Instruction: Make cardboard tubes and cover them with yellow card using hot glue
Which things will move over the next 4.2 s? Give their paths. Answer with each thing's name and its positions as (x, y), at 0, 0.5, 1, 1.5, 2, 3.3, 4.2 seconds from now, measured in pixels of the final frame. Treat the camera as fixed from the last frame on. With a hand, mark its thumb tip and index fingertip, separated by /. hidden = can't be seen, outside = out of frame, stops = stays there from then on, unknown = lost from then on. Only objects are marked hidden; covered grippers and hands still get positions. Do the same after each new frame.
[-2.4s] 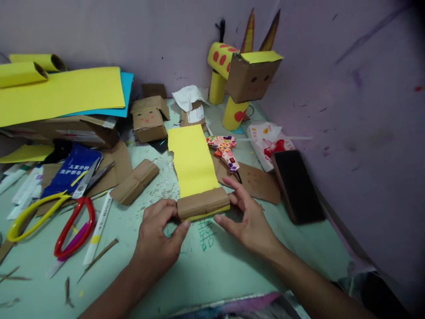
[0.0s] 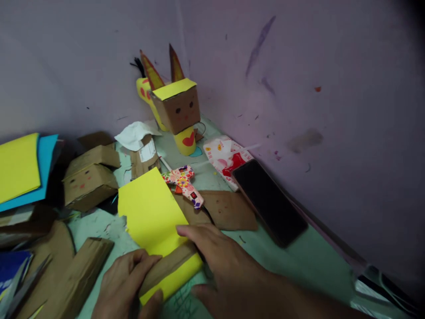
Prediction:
cardboard tube with yellow card wrap: (169, 269) (170, 288) (176, 301) (173, 310) (174, 305) (177, 304) outside
right hand: (199, 281)/(176, 233) (191, 302)/(172, 273) outside/(177, 278) outside/(171, 291) outside/(176, 277) (198, 316)/(185, 280) (212, 295)/(198, 255)

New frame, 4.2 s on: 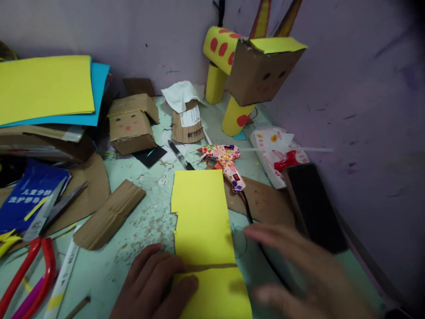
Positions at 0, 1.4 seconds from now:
left hand: (181, 286)/(191, 283) (174, 291)/(186, 290)
right hand: (252, 273)/(242, 233) (228, 178)/(232, 179)

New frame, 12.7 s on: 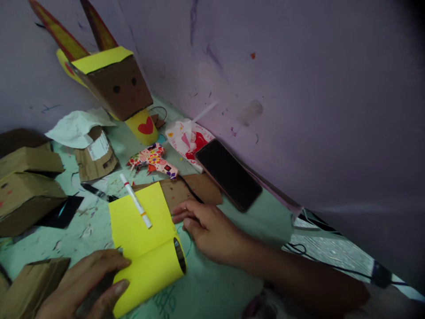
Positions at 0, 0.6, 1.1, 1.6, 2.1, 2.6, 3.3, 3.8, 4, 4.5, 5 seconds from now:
cardboard tube with yellow card wrap: hidden hidden (144, 276) (144, 282) (148, 281) (147, 285) outside outside outside outside outside
white marker with red bands: (136, 201) (136, 201) (136, 201) (136, 201) (93, 193) (93, 207) stops
right hand: (186, 222)/(170, 217) (186, 222)/(170, 216) (172, 274)/(174, 227) (170, 272)/(171, 235) (175, 277)/(170, 240) (178, 292)/(173, 241) outside/(146, 260) (138, 305)/(135, 299) outside/(129, 295) outside/(97, 298) outside/(109, 289)

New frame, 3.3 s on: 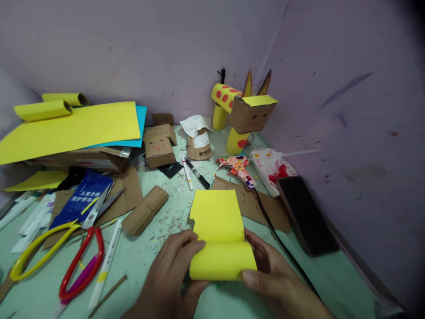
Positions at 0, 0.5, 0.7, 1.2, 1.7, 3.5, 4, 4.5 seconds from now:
cardboard tube with yellow card wrap: (222, 258) (219, 251) (211, 260) (201, 249) (201, 243) (229, 253) (225, 253) hidden
left hand: (201, 269)/(203, 246) (162, 230)/(182, 234) (176, 249)/(190, 236) (193, 271)/(192, 227) (197, 259)/(192, 234) unknown
right hand: (247, 277)/(228, 227) (239, 245)/(225, 243) (231, 257)/(217, 239) (215, 274)/(209, 224) (213, 263)/(207, 226) (237, 318)/(215, 238) outside/(223, 242) (233, 264)/(220, 210)

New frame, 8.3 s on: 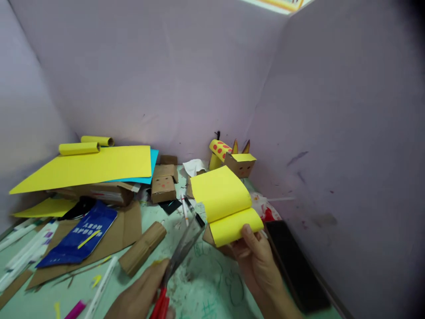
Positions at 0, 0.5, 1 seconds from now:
cardboard tube with yellow card wrap: (234, 225) (229, 238) (226, 243)
scissors with red and yellow handles: (169, 273) (172, 276) (176, 280)
right hand: (244, 221)/(242, 203) (238, 238)/(232, 213) (234, 242)/(230, 214)

